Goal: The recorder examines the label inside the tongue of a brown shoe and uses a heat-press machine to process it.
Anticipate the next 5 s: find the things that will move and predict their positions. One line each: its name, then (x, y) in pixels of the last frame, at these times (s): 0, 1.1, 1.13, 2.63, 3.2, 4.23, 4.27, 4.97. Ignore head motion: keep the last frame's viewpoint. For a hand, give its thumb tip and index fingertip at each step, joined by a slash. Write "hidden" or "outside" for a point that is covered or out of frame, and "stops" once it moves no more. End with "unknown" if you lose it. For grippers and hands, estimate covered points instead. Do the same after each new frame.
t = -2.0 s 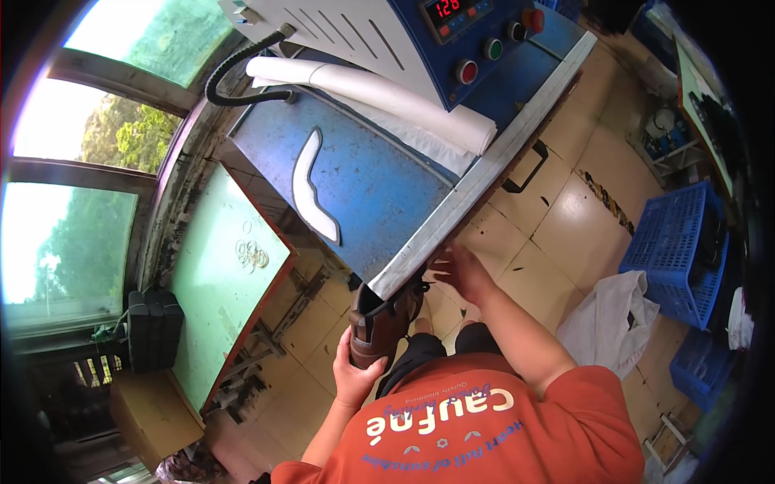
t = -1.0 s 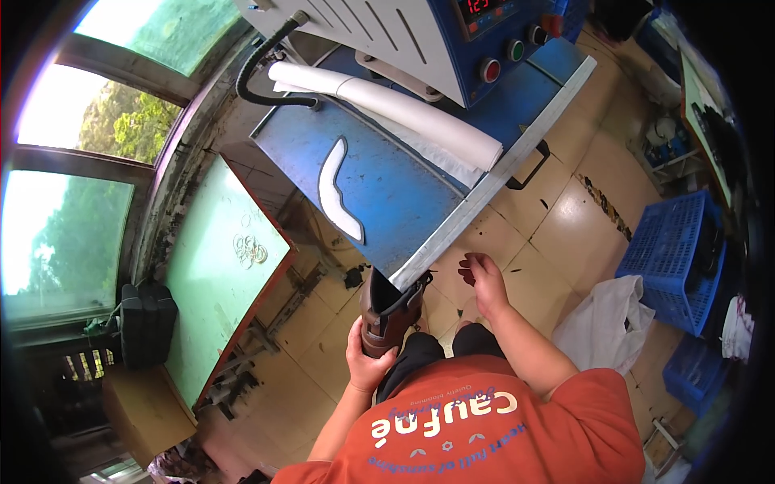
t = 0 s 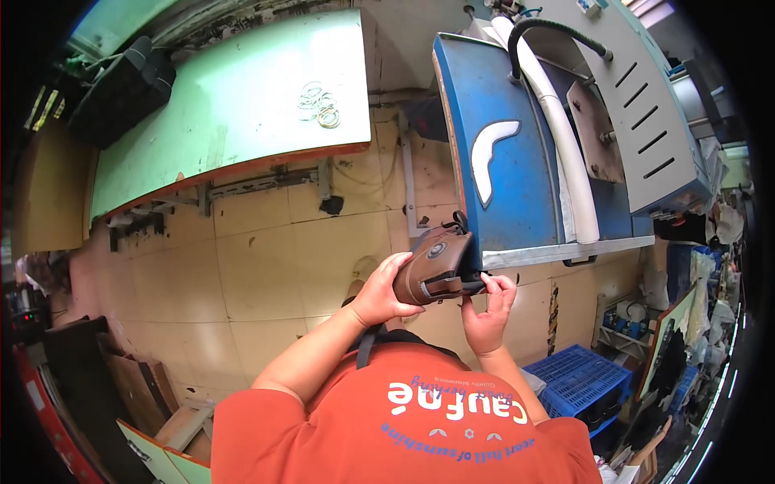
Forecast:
brown shoe: (436, 266) (434, 265) (434, 265) (381, 307) (290, 262) (262, 189) (260, 188) (257, 181)
left hand: (418, 311)/(413, 255) (411, 309)/(406, 254) (411, 309)/(406, 254) (348, 356)/(343, 318) (270, 214)/(256, 208) (239, 167)/(236, 149) (237, 168)/(234, 151) (239, 140)/(234, 135)
right hand: (467, 299)/(482, 275) (465, 308)/(477, 295) (465, 308)/(477, 295) (428, 261)/(408, 262) (315, 190)/(293, 201) (282, 129)/(266, 144) (280, 129)/(265, 144) (279, 124)/(264, 138)

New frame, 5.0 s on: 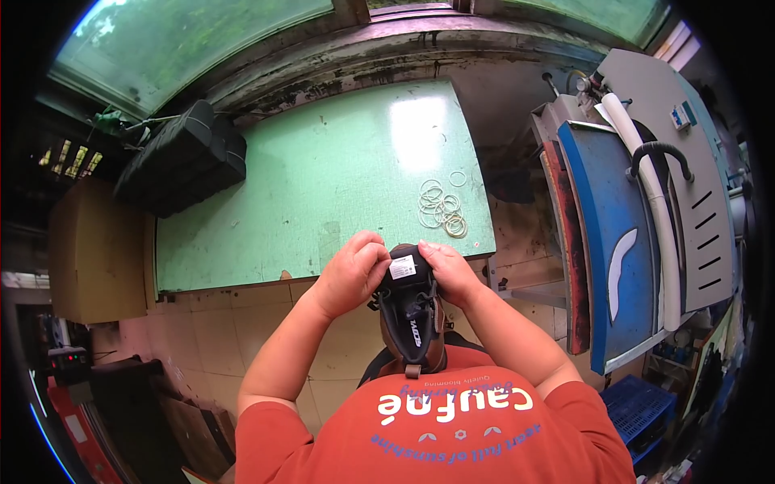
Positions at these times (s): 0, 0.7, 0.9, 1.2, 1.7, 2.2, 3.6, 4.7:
left hand: (386, 266)/(382, 262) (374, 264)/(377, 259) (383, 261)/(385, 264) (387, 254)/(390, 259) (398, 259)/(393, 263) (395, 248)/(395, 259) (395, 258)/(398, 258) (405, 254)/(397, 260)
right hand: (419, 243)/(403, 256) (419, 249)/(405, 256) (414, 258)/(403, 257) (414, 256)/(409, 259) (418, 252)/(408, 261) (422, 250)/(411, 259) (432, 240)/(411, 250) (427, 242)/(407, 251)

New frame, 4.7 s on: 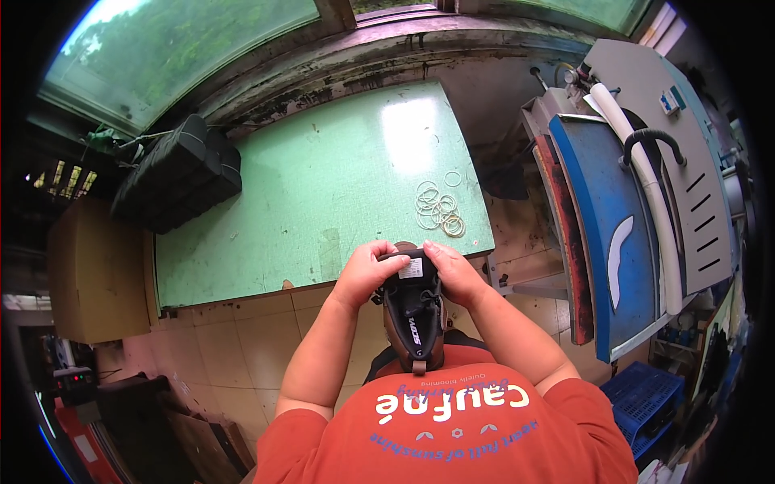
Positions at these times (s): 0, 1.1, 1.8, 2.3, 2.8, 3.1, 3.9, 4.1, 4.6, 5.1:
brown shoe: (413, 305) (413, 306) (413, 305) (413, 305) (413, 305) (412, 305) (434, 340) (449, 359) (498, 442) outside
left hand: (405, 257)/(398, 263) (362, 234)/(363, 229) (376, 254)/(385, 252) (391, 244)/(400, 255) (391, 246)/(401, 256) (389, 247)/(400, 258) (424, 292)/(431, 299) (447, 310)/(451, 318) (519, 411)/(516, 413) (550, 477)/(548, 475)
right hand: (426, 244)/(406, 253) (428, 246)/(407, 252) (426, 242)/(409, 251) (423, 242)/(411, 250) (425, 243)/(413, 249) (424, 243)/(412, 251) (470, 303)/(452, 308) (486, 329)/(472, 332) (533, 431)/(525, 432) outside

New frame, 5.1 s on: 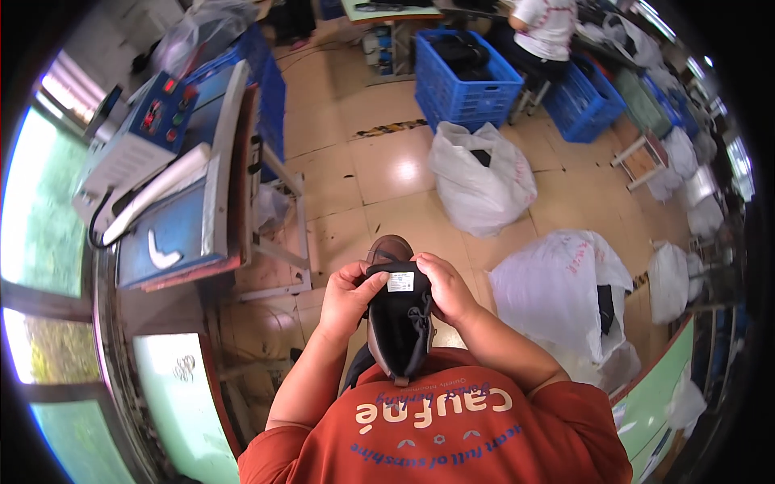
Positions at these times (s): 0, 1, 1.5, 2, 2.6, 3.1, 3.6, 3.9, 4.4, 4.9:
brown shoe: (398, 310) (421, 262) (423, 262) (420, 265) (463, 251) (542, 220) (576, 213) (617, 222) (636, 229) (649, 159)
left hand: (383, 275)/(380, 277) (429, 219)/(425, 222) (433, 217)/(427, 223) (432, 218)/(430, 226) (481, 194)/(477, 214) (555, 172)/(545, 196) (553, 172)/(553, 171) (517, 122)/(515, 123) (557, 125)/(554, 123) (648, 144)/(646, 143)
right hand: (420, 261)/(409, 272) (454, 237)/(455, 231) (455, 238)/(455, 234) (467, 230)/(450, 237) (508, 224)/(494, 224) (578, 206)/(564, 204) (610, 220)/(598, 208) (646, 246)/(638, 237) (664, 249)/(658, 243) (664, 166)/(654, 159)

